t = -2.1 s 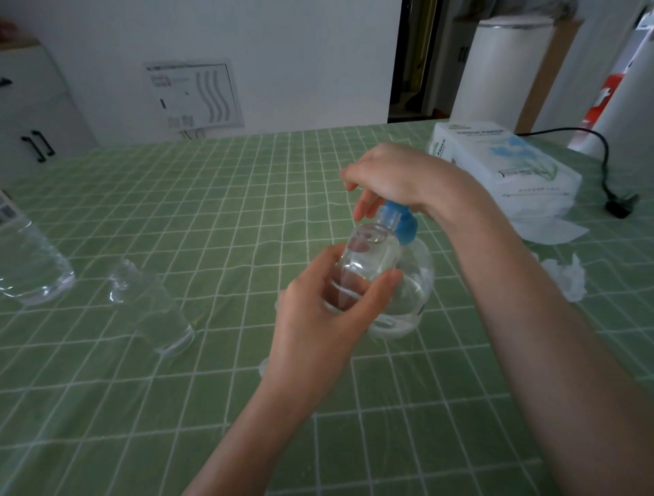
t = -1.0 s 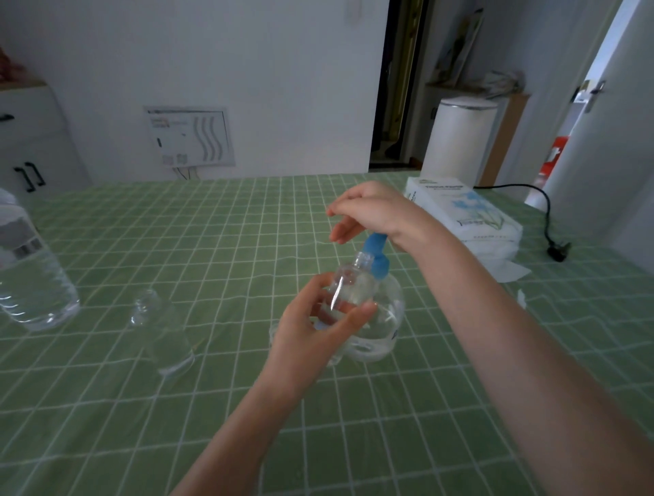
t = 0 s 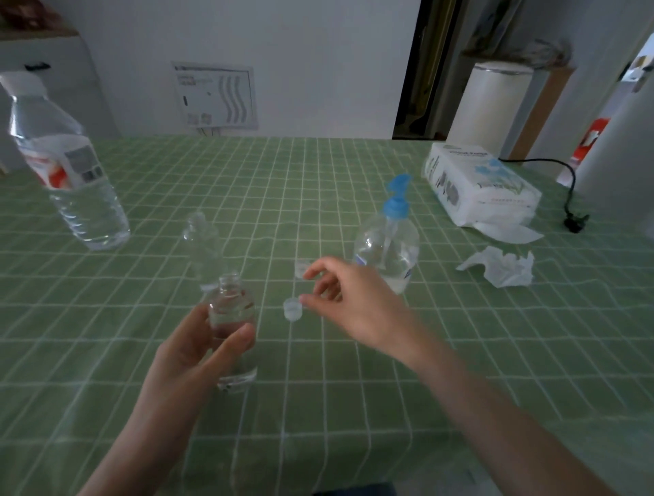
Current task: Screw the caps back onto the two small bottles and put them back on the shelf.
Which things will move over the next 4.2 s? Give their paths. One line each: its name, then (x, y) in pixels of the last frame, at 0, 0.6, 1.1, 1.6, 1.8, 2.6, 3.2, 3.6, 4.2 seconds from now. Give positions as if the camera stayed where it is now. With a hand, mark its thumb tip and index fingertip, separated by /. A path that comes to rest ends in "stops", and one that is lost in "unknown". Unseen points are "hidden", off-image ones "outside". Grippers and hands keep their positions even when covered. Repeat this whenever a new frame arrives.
small clear plastic bottle: (233, 332) (233, 324) (245, 320) (252, 324) (256, 326) (265, 318) (274, 311) stops
small translucent white cap: (293, 309) (289, 294) (283, 277) (275, 270) (274, 272) (278, 265) (286, 262) stops
left hand: (247, 345)/(253, 310) (253, 339)/(255, 312) (270, 336)/(271, 300) (286, 339)/(277, 306) (290, 335)/(278, 314) (289, 329)/(291, 300) (295, 324)/(288, 289) (296, 319)/(290, 286) (296, 325)/(291, 288)
right hand: (297, 297)/(299, 273) (275, 303)/(279, 288) (275, 293)/(269, 273) (275, 281)/(268, 249) (276, 283)/(261, 255) (267, 275)/(262, 255) (270, 265)/(265, 241) (273, 273)/(270, 254) (268, 274)/(268, 259)

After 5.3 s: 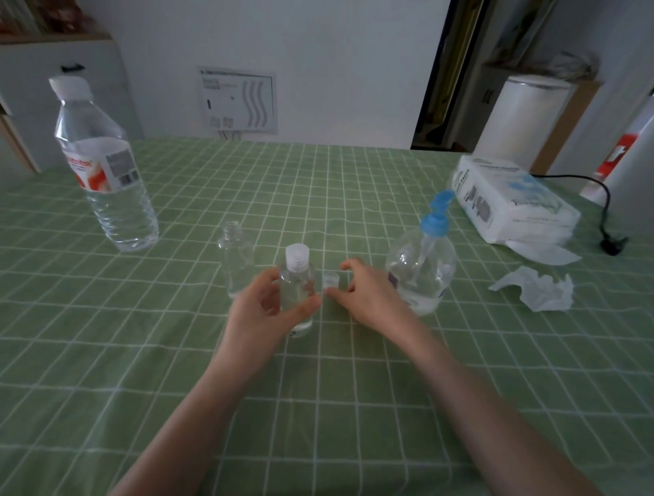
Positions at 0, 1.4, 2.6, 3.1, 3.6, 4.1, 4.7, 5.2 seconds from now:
small clear plastic bottle: (237, 261) (235, 344) (274, 371) (281, 373) (279, 370) (281, 370) (287, 370) (289, 367)
small translucent white cap: (330, 281) (326, 321) (297, 313) (308, 306) (304, 302) (300, 308) (306, 308) (306, 306)
left hand: (323, 309)/(307, 279) (270, 351)/(259, 344) (306, 392)/(295, 360) (314, 397)/(304, 364) (315, 389)/(304, 361) (314, 390)/(303, 360) (327, 391)/(307, 357) (328, 383)/(311, 353)
right hand: (320, 285)/(336, 260) (311, 329)/(307, 312) (294, 322)/(273, 286) (274, 325)/(304, 306) (280, 322)/(288, 289) (290, 316)/(278, 290) (296, 310)/(281, 293) (298, 321)/(291, 299)

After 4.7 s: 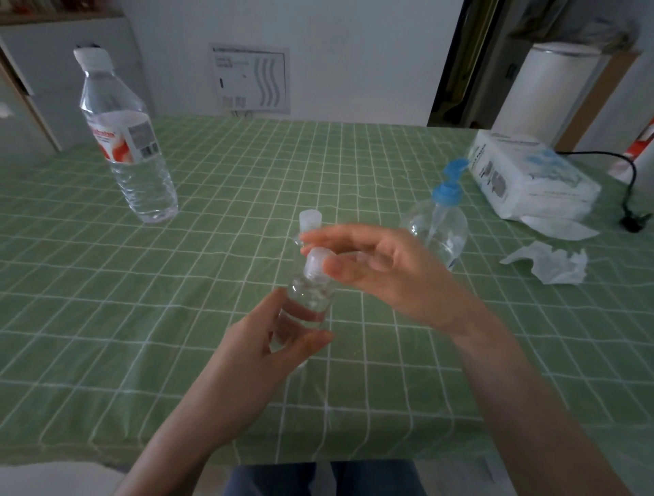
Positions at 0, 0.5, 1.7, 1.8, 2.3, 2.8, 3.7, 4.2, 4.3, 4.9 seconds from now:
small clear plastic bottle: (305, 242) (305, 242) (304, 263) (300, 256) (295, 180) (393, 135) (322, 213) outside outside hidden
small clear plastic bottle: (304, 312) (305, 311) (244, 271) (248, 258) (239, 184) (207, 169) (75, 363) outside hidden hidden
small translucent white cap: (310, 221) (310, 221) (311, 222) (308, 219) (304, 167) (407, 119) (308, 180) outside outside hidden
small translucent white cap: (320, 264) (320, 262) (235, 220) (237, 212) (230, 145) (195, 123) (41, 275) outside outside hidden
left hand: (339, 340)/(321, 313) (340, 334)/(325, 311) (264, 278)/(269, 262) (268, 264)/(272, 253) (262, 192)/(256, 168) (225, 156)/(244, 161) (109, 337)/(126, 302) outside unknown
right hand: (311, 265)/(297, 250) (313, 274)/(306, 256) (282, 263)/(297, 225) (281, 259)/(294, 234) (281, 206)/(288, 195) (382, 167)/(373, 182) (297, 245)/(294, 251) outside outside unknown

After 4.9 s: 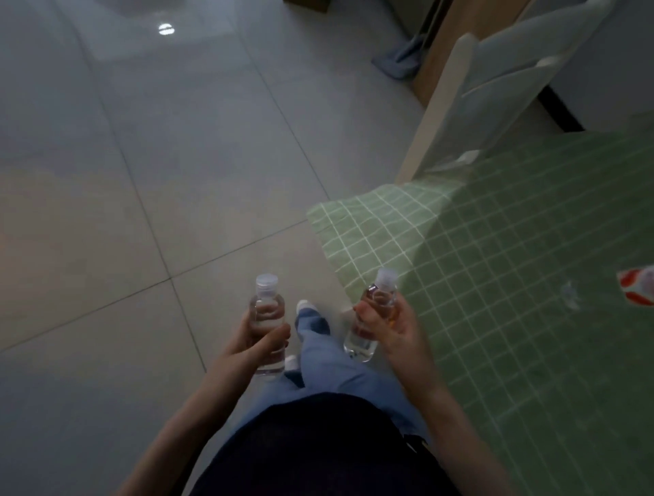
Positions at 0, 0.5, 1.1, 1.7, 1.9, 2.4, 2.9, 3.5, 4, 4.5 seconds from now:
small clear plastic bottle: (370, 323) (321, 158) (315, 43) outside outside outside outside outside outside outside
small clear plastic bottle: (269, 330) (238, 167) (251, 40) outside outside outside outside outside outside outside
small translucent white cap: (386, 278) (331, 122) (326, 19) outside outside outside outside outside outside outside
small translucent white cap: (267, 284) (230, 133) (251, 14) outside outside outside outside outside outside outside
left hand: (284, 333)/(286, 306) (252, 165)/(251, 160) (261, 41)/(265, 35) outside outside outside outside outside outside outside
right hand: (360, 309)/(361, 301) (311, 152)/(315, 150) (306, 31)/(310, 40) outside outside outside outside outside outside outside

